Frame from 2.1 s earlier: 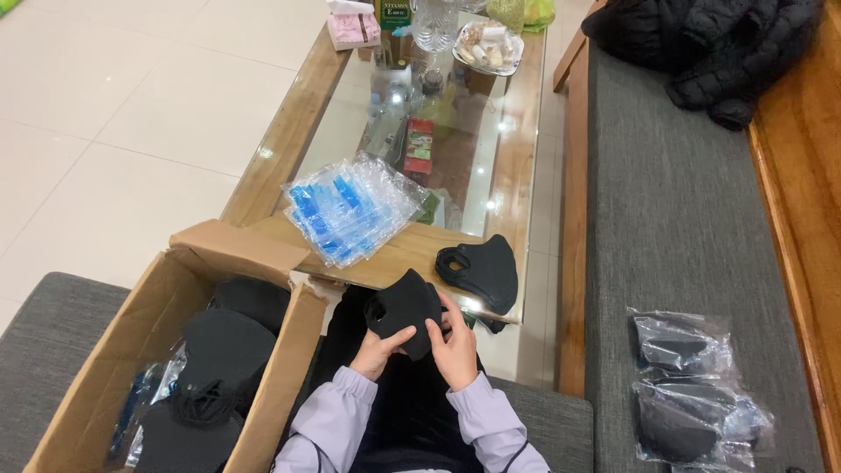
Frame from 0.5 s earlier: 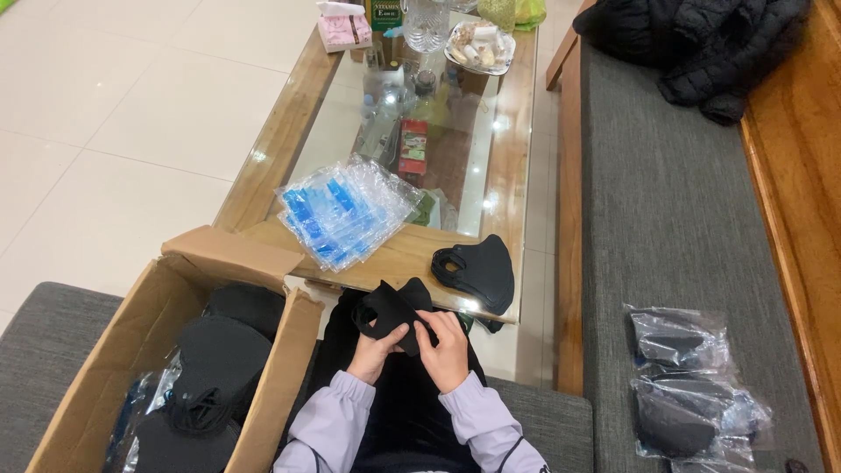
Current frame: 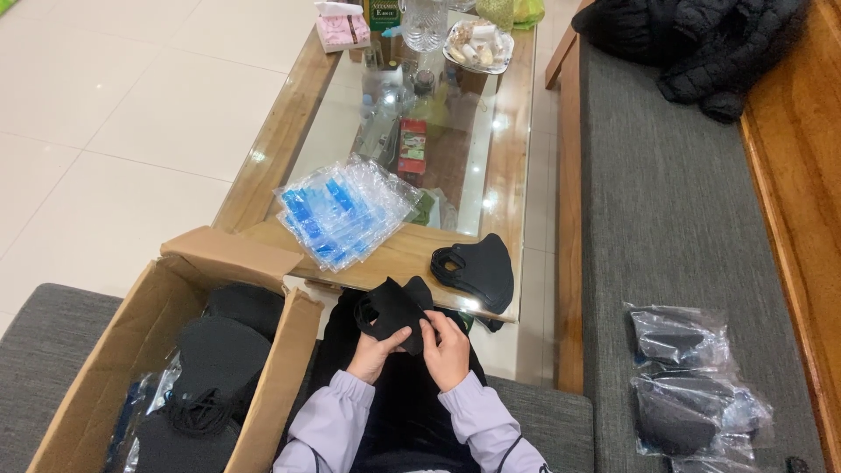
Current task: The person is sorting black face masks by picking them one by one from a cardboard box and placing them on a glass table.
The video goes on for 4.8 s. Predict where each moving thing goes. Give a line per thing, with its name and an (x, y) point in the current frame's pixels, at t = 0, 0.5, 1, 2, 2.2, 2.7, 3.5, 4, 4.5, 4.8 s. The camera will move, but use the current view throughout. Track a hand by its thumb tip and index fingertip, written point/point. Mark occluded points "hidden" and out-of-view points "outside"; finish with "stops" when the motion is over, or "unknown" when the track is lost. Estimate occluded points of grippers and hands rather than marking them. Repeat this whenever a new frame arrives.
small bunch of black face masks: (398, 313) (398, 318) (397, 313) (397, 312) (396, 312) (397, 311) (407, 322) (408, 328) (403, 322) (395, 311)
black face mask: (396, 314) (434, 295) (480, 264) stops
left hand: (408, 330)/(404, 314) (413, 327)/(406, 316) (410, 325)/(403, 314) (409, 323)/(401, 311) (408, 324)/(402, 312) (408, 322)/(403, 312) (421, 332)/(413, 326) (416, 338)/(417, 328) (409, 331)/(411, 321) (402, 324)/(404, 315)
right hand: (425, 323)/(422, 315) (461, 298)/(461, 289) (497, 284)/(509, 274) (482, 287)/(490, 264) (482, 287)/(490, 264) (482, 287)/(490, 265) (425, 317)/(437, 285) (428, 309)/(425, 292) (421, 318)/(421, 305) (414, 329)/(414, 316)

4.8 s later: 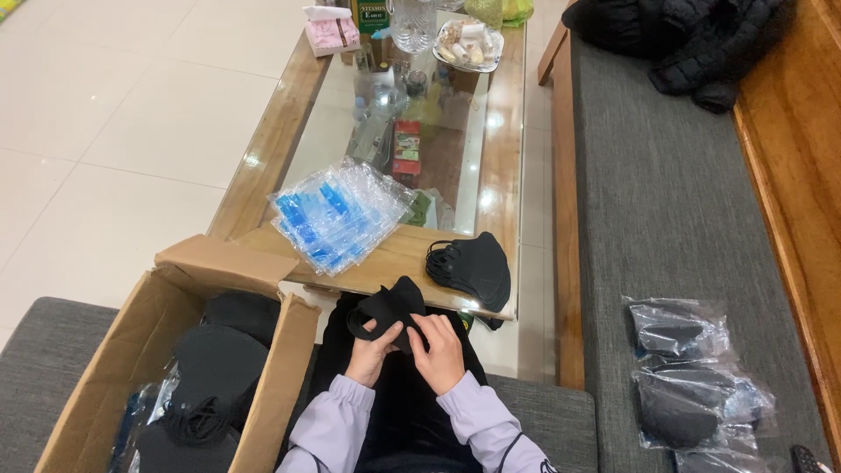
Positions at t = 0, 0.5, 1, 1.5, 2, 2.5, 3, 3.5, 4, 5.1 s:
small bunch of black face masks: (392, 311) (395, 314) (394, 313) (395, 314) (395, 312) (396, 313) (398, 315) (408, 327) (408, 329) (398, 313)
black face mask: (388, 314) (399, 316) (475, 261) stops
black face mask: hidden hidden hidden hidden hidden hidden hidden hidden (406, 329) (442, 290)
left hand: (399, 324)/(401, 315) (411, 327)/(401, 316) (408, 326)/(397, 312) (408, 326)/(398, 313) (402, 327)/(399, 310) (403, 327)/(400, 311) (404, 328)/(402, 312) (415, 340)/(416, 333) (414, 338)/(418, 332) (406, 328)/(401, 315)
right hand: (411, 329)/(411, 316) (430, 313)/(424, 307) (494, 281)/(507, 272) (479, 285)/(483, 261) (479, 287)/(484, 263) (479, 288)/(484, 263) (465, 295)/(467, 275) (429, 316)/(430, 295) (426, 315)/(424, 306) (464, 294)/(462, 286)

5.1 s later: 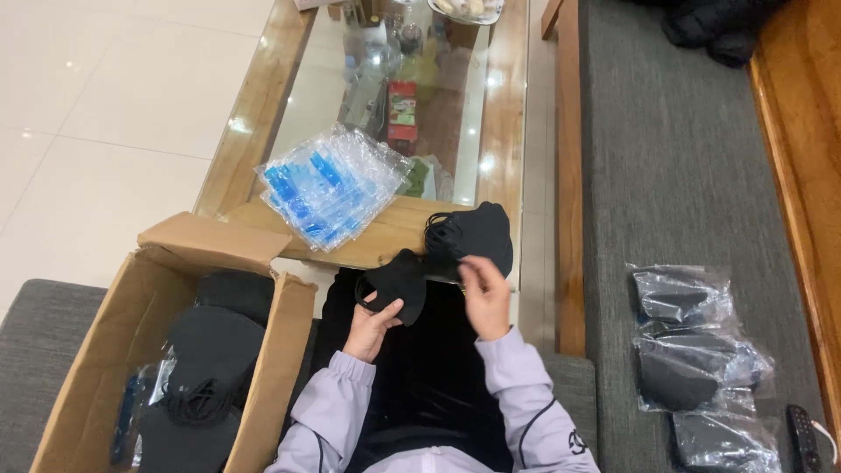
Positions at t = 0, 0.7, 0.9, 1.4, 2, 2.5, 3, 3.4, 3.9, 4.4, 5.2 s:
black face mask: (440, 264) (471, 234) (472, 238) (472, 238) (472, 238) (472, 238) (472, 238) (472, 238) (472, 238) (472, 238) hidden
black face mask: hidden hidden hidden hidden hidden hidden (398, 299) (383, 289) (384, 288) (402, 291) (473, 237)
left hand: (404, 302)/(399, 289) (402, 300)/(396, 285) (402, 299)/(396, 284) (401, 299)/(396, 285) (417, 309)/(411, 296) (412, 314)/(414, 303) (410, 312)/(410, 303) (397, 299)/(395, 293) (397, 299)/(395, 296) (405, 302)/(392, 290) (400, 301)/(390, 288)
right hand: (464, 267)/(461, 259) (497, 257)/(517, 237) (477, 256)/(485, 231) (475, 259)/(482, 234) (419, 289)/(423, 260) (421, 290)/(421, 265) (416, 293)/(416, 285) (408, 307)/(406, 292) (409, 307)/(407, 298) (436, 287)/(423, 278) (500, 259)/(517, 237)

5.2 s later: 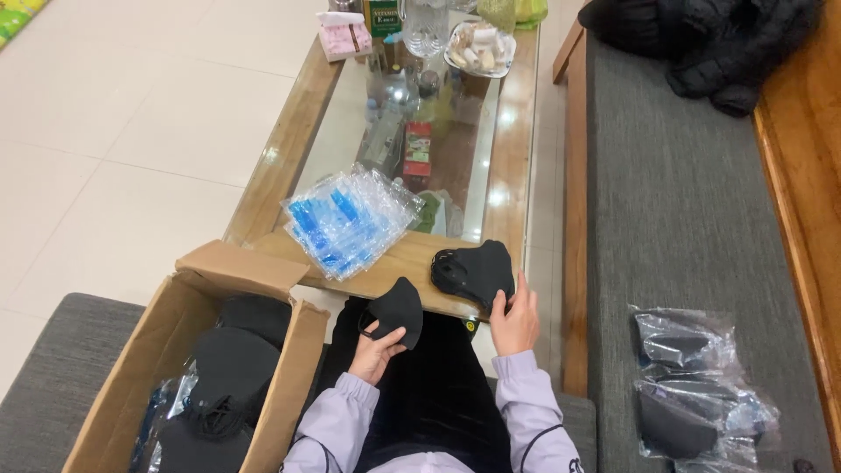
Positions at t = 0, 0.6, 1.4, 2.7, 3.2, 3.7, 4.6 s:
small bunch of black face masks: (397, 313) (399, 311) (413, 319) hidden hidden hidden hidden
left hand: (408, 329)/(399, 316) (405, 328)/(403, 319) (416, 335)/(414, 333) (414, 326)/(415, 321) (421, 308)/(423, 304) (457, 278)/(447, 231) (462, 285)/(476, 256)
right hand: (503, 293)/(520, 273) (481, 293)/(491, 266) (483, 291)/(495, 263) (497, 285)/(510, 266) (487, 285)/(521, 263) (473, 288)/(489, 270) (474, 293)/(481, 270)

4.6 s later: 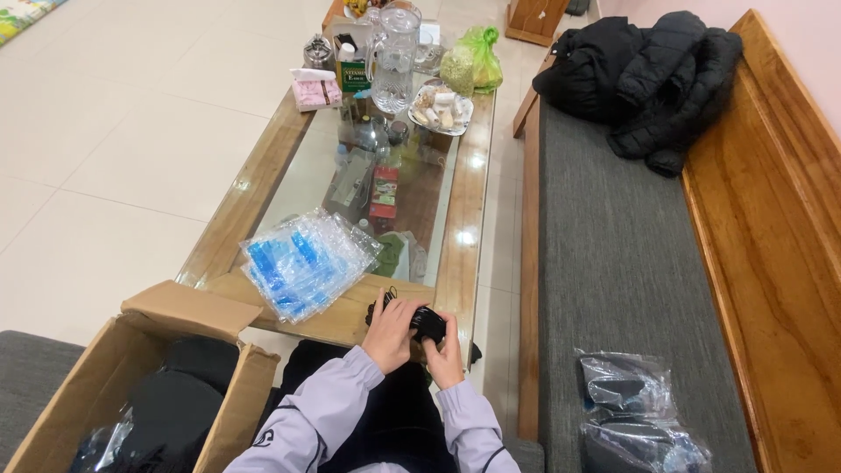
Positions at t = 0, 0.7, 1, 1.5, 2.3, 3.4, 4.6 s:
thick stack of black face masks: (417, 321) (416, 323) (416, 325) (419, 323) (422, 325) (400, 349) (412, 321)
left hand: (414, 330)/(427, 303) (408, 334)/(428, 299) (401, 340)/(426, 302) (404, 339)/(426, 298) (410, 343)/(430, 303) (399, 332)/(401, 316) (308, 292)/(314, 294)
right hand: (426, 338)/(433, 315) (432, 341)/(433, 315) (431, 342)/(432, 317) (429, 341)/(437, 310) (431, 342)/(437, 318) (408, 354)/(416, 334) (415, 327)/(425, 316)

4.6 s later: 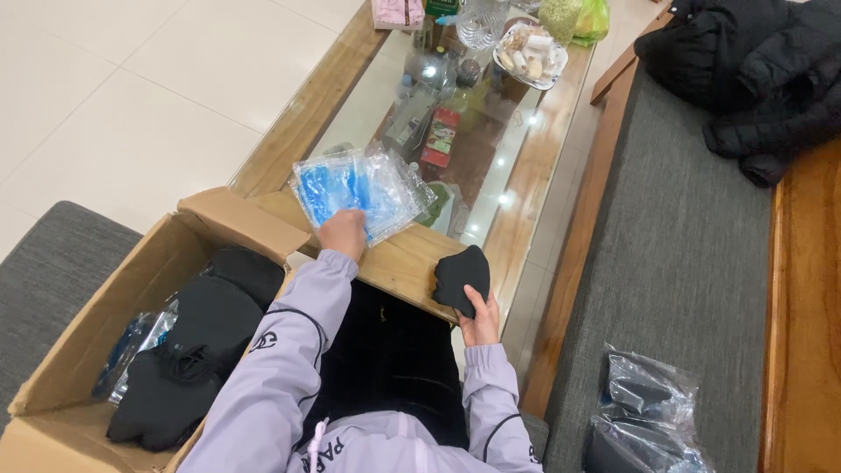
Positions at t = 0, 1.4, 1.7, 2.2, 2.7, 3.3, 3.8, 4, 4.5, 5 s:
thick stack of black face masks: (463, 279) (464, 278) (464, 279) (464, 276) (462, 276) (462, 278) (441, 251) (435, 257) stops
clear plastic bag with blue print: (361, 194) (396, 235) (395, 235) (399, 231) (396, 227) (393, 234) (389, 231) (405, 229) (426, 225) (424, 227)
left hand: (356, 224)/(361, 226) (401, 252)/(403, 253) (423, 258)/(411, 249) (418, 239)/(409, 236) (422, 236)/(408, 233) (407, 234)/(406, 236) (405, 239)/(403, 241) (408, 240)/(406, 238) (429, 255)/(429, 252) (371, 245)/(378, 222)
right hand: (462, 284)/(474, 276) (465, 283)/(477, 273) (464, 283)/(476, 274) (466, 280)/(476, 271) (463, 281)/(475, 270) (464, 283)/(474, 275) (439, 256)/(457, 241) (434, 259)/(450, 242) (429, 246)/(436, 242) (435, 249)/(442, 246)

